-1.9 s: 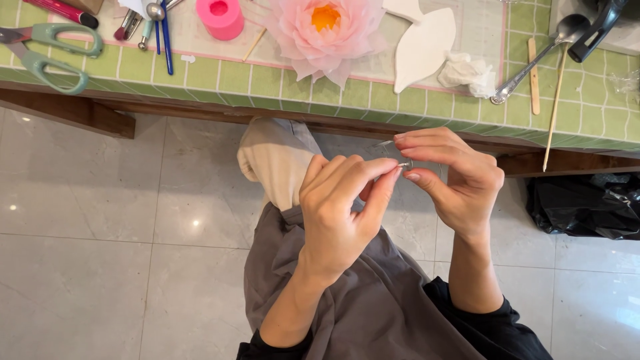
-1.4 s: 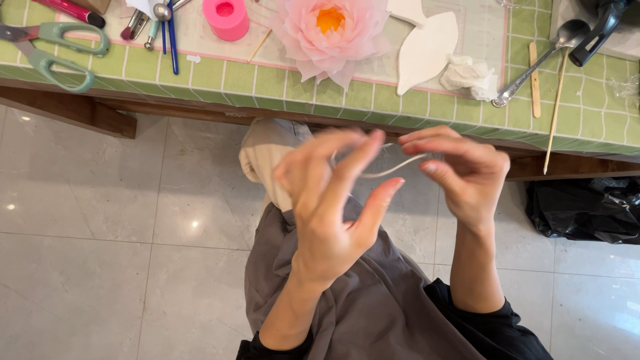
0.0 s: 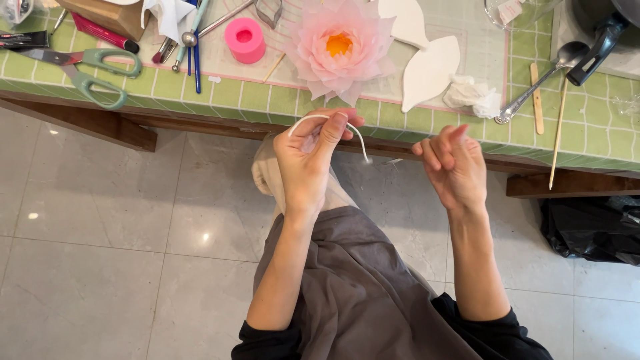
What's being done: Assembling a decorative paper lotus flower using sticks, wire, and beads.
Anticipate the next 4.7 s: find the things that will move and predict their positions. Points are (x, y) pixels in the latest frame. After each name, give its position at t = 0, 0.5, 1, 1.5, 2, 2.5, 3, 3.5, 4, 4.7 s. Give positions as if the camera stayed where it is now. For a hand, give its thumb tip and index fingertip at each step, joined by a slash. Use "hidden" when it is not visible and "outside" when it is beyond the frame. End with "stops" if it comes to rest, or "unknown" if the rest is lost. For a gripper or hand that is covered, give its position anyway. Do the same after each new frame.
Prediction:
pink lotus flower: (338, 48) (338, 48) (338, 48) (355, 50) (354, 49) (346, 40) (335, 88) (329, 78) (327, 78) (326, 97)
white wick string: (330, 118) (375, 142) (453, 122) (439, 118) (441, 116) (441, 123) (426, 127) (409, 135) (416, 146) (428, 134)
small round metal wick tab: (367, 161) (392, 183) (428, 161) (423, 160) (424, 165) (420, 165) (408, 182) (387, 195) (392, 197) hidden
left hand: (340, 115)/(351, 111) (403, 152)/(405, 137) (299, 54)/(275, 44) (339, 46)/(316, 35) (338, 47)/(317, 39) (299, 44)/(309, 36) (273, 103)/(295, 81) (300, 114)/(259, 74) (292, 111)/(273, 75) (276, 123)/(305, 95)
right hand: (466, 127)/(448, 158) (396, 164)/(391, 155) (434, 133)/(423, 123) (433, 126)/(423, 124) (437, 124)/(427, 121) (443, 126)/(432, 125) (421, 137)/(407, 139) (404, 150)/(392, 149) (409, 156)/(395, 157) (413, 147)/(407, 140)

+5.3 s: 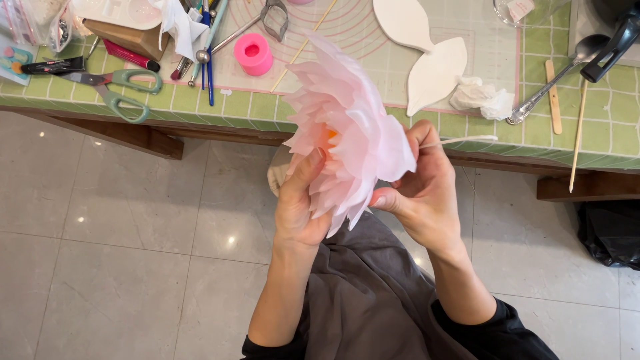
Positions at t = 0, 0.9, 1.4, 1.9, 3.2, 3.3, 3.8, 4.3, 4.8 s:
pink lotus flower: (347, 135) (352, 132) (306, 151) (266, 175) (286, 147) (295, 148) (338, 157) (381, 169) (392, 128)
white wick string: (455, 140) (455, 137) (446, 161) (384, 184) (352, 159) (355, 157) (391, 160) hidden hidden
left hand: (315, 154)/(331, 121) (322, 151)/(334, 111) (287, 147)/(339, 132) (285, 165)/(329, 149) (305, 138)/(349, 152) (304, 139)/(349, 150) (319, 158)/(332, 131) (360, 172)/(356, 135) (372, 136)/(363, 96)
right hand: (373, 199)/(406, 157) (373, 192)/(398, 146) (438, 164)/(404, 131) (397, 179)/(380, 185) (372, 159)/(364, 161) (375, 157)/(367, 158) (377, 165)/(372, 158) (392, 175)/(402, 140) (427, 145)/(426, 120)

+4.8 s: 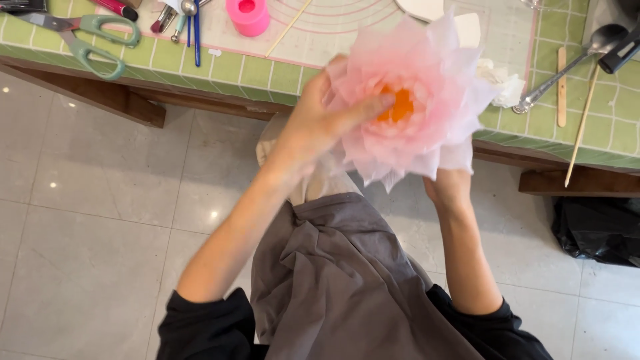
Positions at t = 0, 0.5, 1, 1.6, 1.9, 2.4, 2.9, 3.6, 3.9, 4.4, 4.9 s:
pink lotus flower: (405, 102) (416, 2) (395, 24) (388, 53) (386, 54) (384, 40) (380, 29) (422, 17) (428, 7) outside outside
left hand: (389, 105)/(380, 62) outside (387, 13)/outside (381, 46)/(380, 13) (374, 45)/(374, 10) (362, 35)/outside (370, 17)/outside outside outside outside outside
right hand: (438, 123)/(438, 97) outside (449, 10)/outside (429, 41)/(407, 32) (406, 61)/(415, 30) (414, 55)/(425, 24) (424, 37)/(388, 31) (432, 23)/(398, 7) (436, 9)/outside outside (433, 0)/outside

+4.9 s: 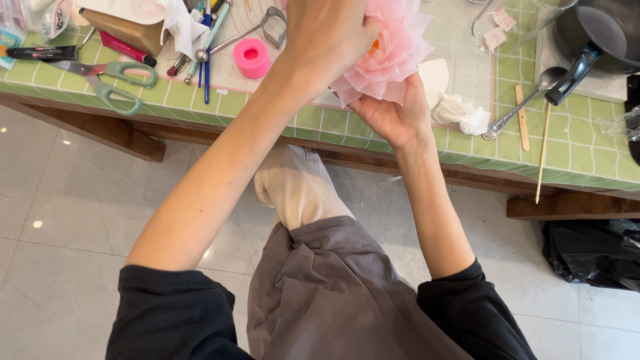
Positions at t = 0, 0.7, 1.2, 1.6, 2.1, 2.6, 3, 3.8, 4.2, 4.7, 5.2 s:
pink lotus flower: (388, 50) (375, 53) (373, 56) (378, 96) (379, 105) (377, 92) (357, 61) (374, 59) (396, 108) (389, 116) (390, 116)
white wick string: hidden hidden hidden hidden (363, 110) (345, 90) (336, 73) (317, 38) (339, 72) (364, 110) (363, 116)
left hand: (366, 23)/(353, 18) (363, 26)/(347, 21) (361, 66)/(351, 6) (359, 114)/(362, 103) (356, 110)/(361, 103) (356, 97)/(356, 90) (329, 61)/(333, 30) (355, 50)/(352, 45) (377, 102)/(380, 93) (374, 116)/(368, 108) (370, 118)/(366, 110)
right hand: (402, 51)/(366, 34) (398, 56)/(358, 42) (409, 61)/(372, 43) (407, 108)/(374, 91) (404, 117)/(373, 98) (415, 112)/(381, 84) (360, 111)/(416, 82) (384, 99)/(393, 70) (442, 113)/(386, 89) (439, 122)/(384, 97) (441, 125)/(387, 99)

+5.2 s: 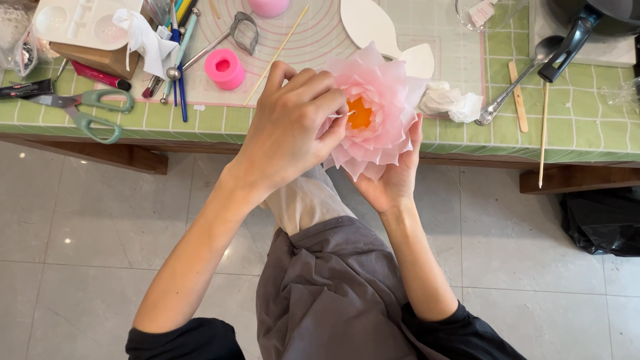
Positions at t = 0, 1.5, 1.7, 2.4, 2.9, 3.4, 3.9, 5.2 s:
pink lotus flower: (370, 112) (353, 81) (350, 80) (344, 86) (345, 80) (347, 77) (353, 72) (352, 73)
white wick string: (341, 115) (272, 87) (272, 84) (271, 72) stops
thin wooden skewer: hidden (269, 55) (269, 55) (269, 55) (269, 55) (269, 55) (293, 25) (290, 82)
metal ball-tipped tool: (202, 54) (202, 54) (202, 54) (231, 39) (225, 39) stops
left hand: (344, 119)/(339, 111) (276, 82)/(276, 80) (283, 89)/(277, 71) (218, 46)/(215, 42) (205, 12)/(204, 11) outside (273, 55)/(272, 51) (332, 79)/(330, 75)
right hand: (424, 116)/(366, 93) (389, 78)/(350, 62) (381, 80)/(347, 63) (375, 81)/(341, 68) (373, 79)/(342, 68) (375, 79)/(345, 68) (383, 75)/(354, 61) (377, 76)/(350, 59)

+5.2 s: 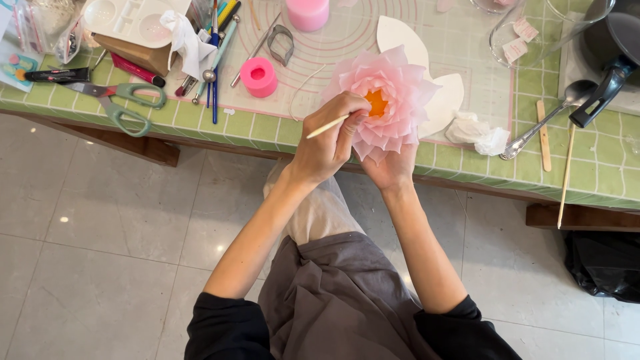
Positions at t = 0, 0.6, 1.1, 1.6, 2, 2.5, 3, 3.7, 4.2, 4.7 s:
pink lotus flower: (380, 103) (379, 99) (377, 99) (375, 109) (400, 93) (386, 85) (355, 99) stops
thin wooden skewer: (335, 122) (360, 134) (365, 131) (356, 103) (248, 16) (285, 49) (304, 66) stops
left hand: (365, 112)/(364, 108) (367, 116)/(378, 109) (367, 114)/(380, 108) (375, 111)/(373, 102) (265, 17)/(283, 23) (314, 66)/(302, 59) (279, 81)/(328, 80) (283, 43)/(320, 55) (303, 92)/(302, 85) (298, 96)/(300, 82)
right hand: (405, 108)/(379, 89) (404, 107)/(381, 93) (404, 107)/(377, 93) (400, 111)/(377, 96) (437, 88)/(400, 68) (421, 71)/(382, 55) (383, 63)/(357, 69) (416, 88)/(406, 84) (455, 140)/(441, 134) (419, 185)/(403, 168)

